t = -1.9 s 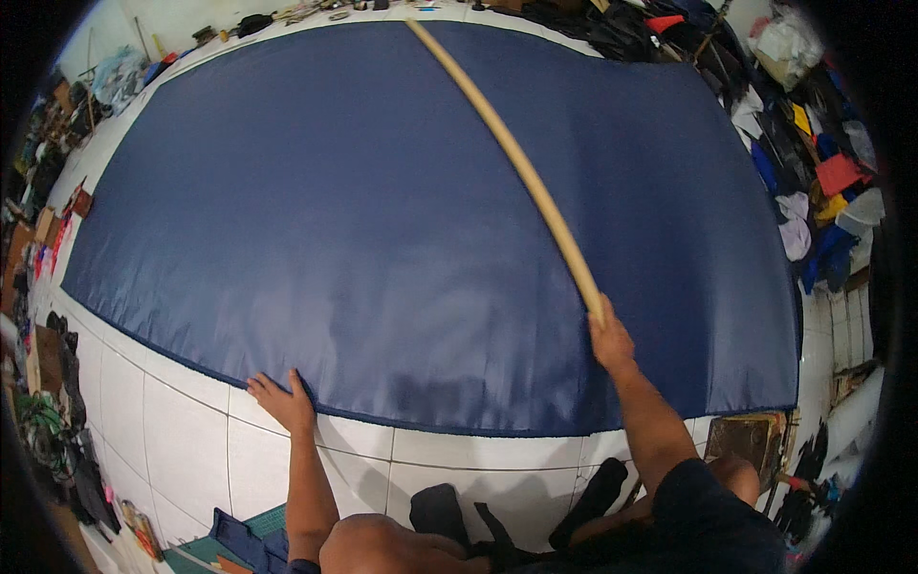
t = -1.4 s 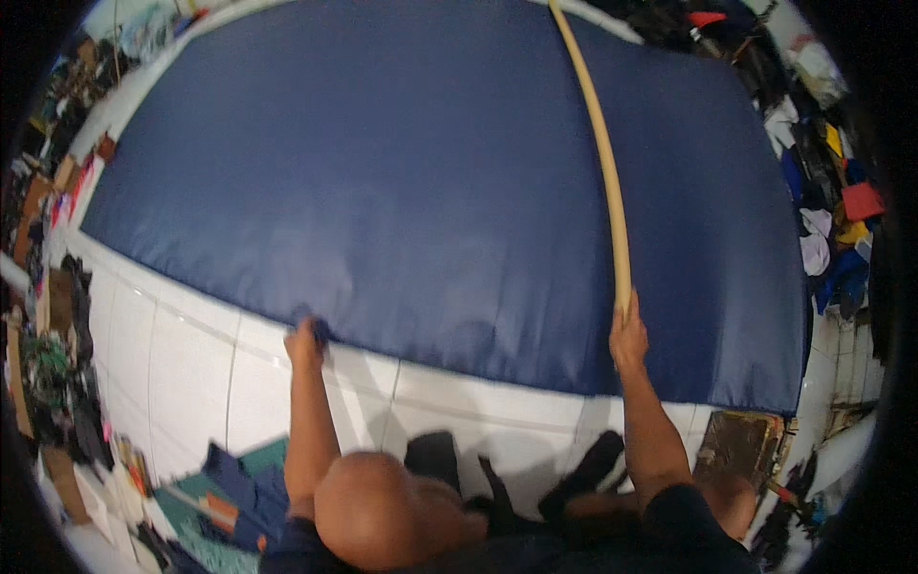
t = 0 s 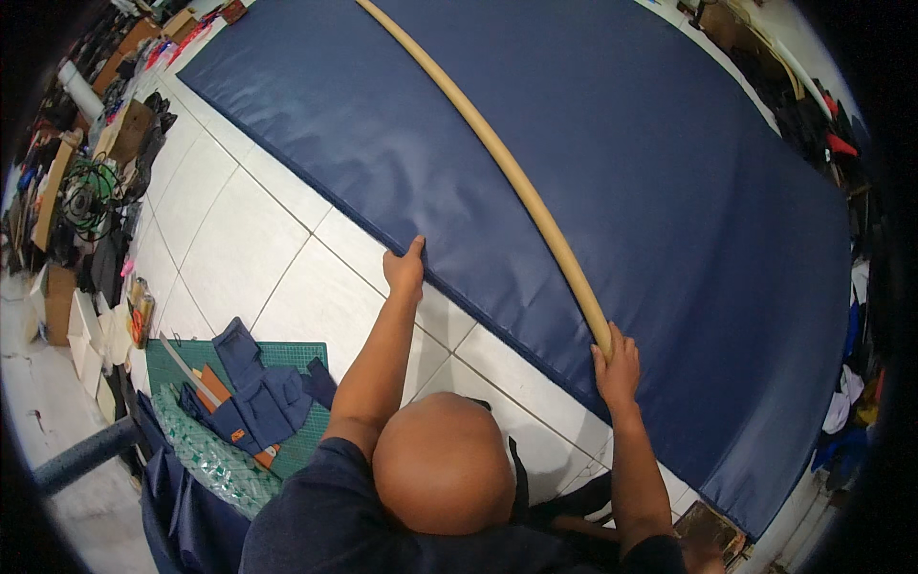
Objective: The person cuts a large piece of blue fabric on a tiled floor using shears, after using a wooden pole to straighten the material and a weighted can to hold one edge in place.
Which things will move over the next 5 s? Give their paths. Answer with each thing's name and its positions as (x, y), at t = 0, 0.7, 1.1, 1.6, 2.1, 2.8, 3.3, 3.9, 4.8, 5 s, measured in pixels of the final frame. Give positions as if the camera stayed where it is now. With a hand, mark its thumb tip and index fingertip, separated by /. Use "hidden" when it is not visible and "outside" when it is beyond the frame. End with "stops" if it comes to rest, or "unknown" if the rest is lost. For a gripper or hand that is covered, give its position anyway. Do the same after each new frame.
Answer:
long wooden pole: (505, 158) (496, 148) (498, 147) (519, 159) (453, 212) (431, 327) stops
black metal shears: (630, 506) (630, 506) (630, 506) (630, 506) (630, 506) (630, 506) (630, 506) (630, 511) (630, 518) (649, 516)
large blue fabric sheet: (552, 201) (548, 182) (544, 172) (703, 346) stops
left hand: (419, 239)/(406, 243) (421, 240)/(411, 241) (395, 255)/(406, 246) (394, 251)/(398, 241) (376, 241)/(386, 247) (396, 238)/(369, 214) (447, 243)/(431, 208) (424, 215)/(432, 188) (591, 416)/(608, 407) (598, 420)/(613, 414)
right hand: (597, 349)/(615, 324) (597, 348)/(615, 325) (597, 348)/(614, 327) (587, 342)/(603, 323) (534, 367)/(546, 340) (565, 314)/(584, 297) (620, 316)/(649, 302) (659, 336)/(667, 322) (557, 552)/(552, 549) (584, 564)/(577, 560)

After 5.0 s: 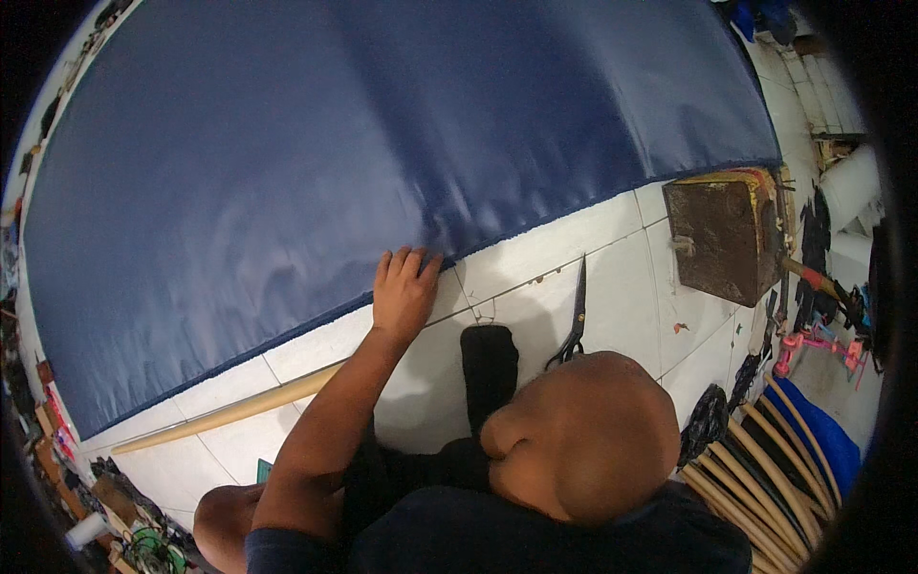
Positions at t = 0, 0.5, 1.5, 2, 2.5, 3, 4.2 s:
black metal shears: (579, 316) (508, 308) (475, 310) (469, 301) (466, 291) (441, 227) (380, 78)
large blue fabric sheet: (323, 143) (323, 143) (365, 142) (355, 142) (351, 135) (365, 104) (348, 80)
left hand: (431, 278)/(437, 255) (433, 280)/(436, 258) (430, 296)/(436, 261) (430, 302)/(437, 264) (433, 304)/(437, 264) (432, 312)/(435, 271) (442, 321)/(441, 276)
right hand: (529, 461)/(531, 450) (540, 444)/(543, 434) (466, 352)/(480, 346) (462, 351)/(479, 342) (464, 337)/(478, 343) (435, 271)/(453, 284) (366, 104)/(391, 136)

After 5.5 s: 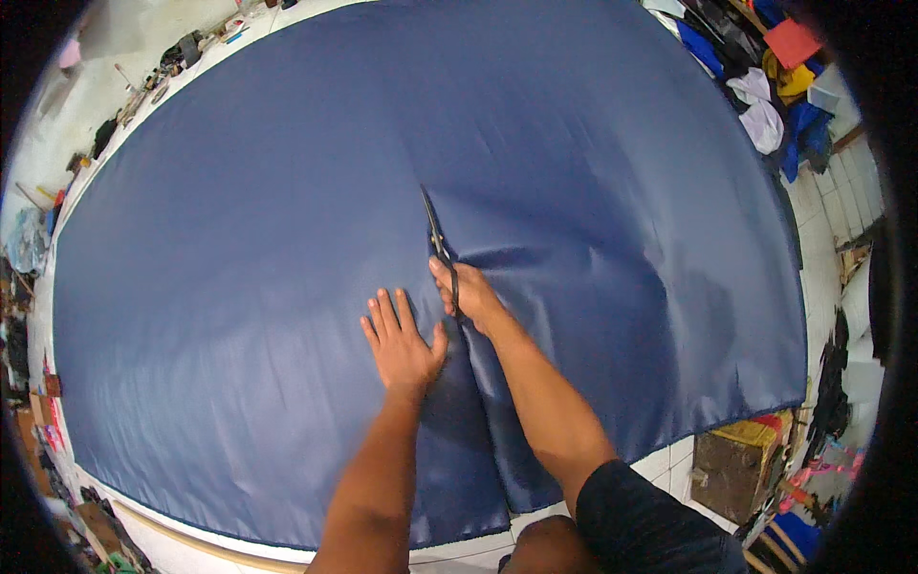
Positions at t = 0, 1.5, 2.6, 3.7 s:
black metal shears: (439, 244) (400, 108) (389, 63) (371, 17)
large blue fabric sheet: (409, 251) (383, 189) (374, 112) hidden
left hand: (436, 325)/(395, 291) (433, 324)/(395, 305) (371, 132)/(348, 119) unknown
right hand: (430, 260)/(440, 287) (386, 118)/(401, 142) (382, 71)/(391, 88) (363, 20)/(374, 33)

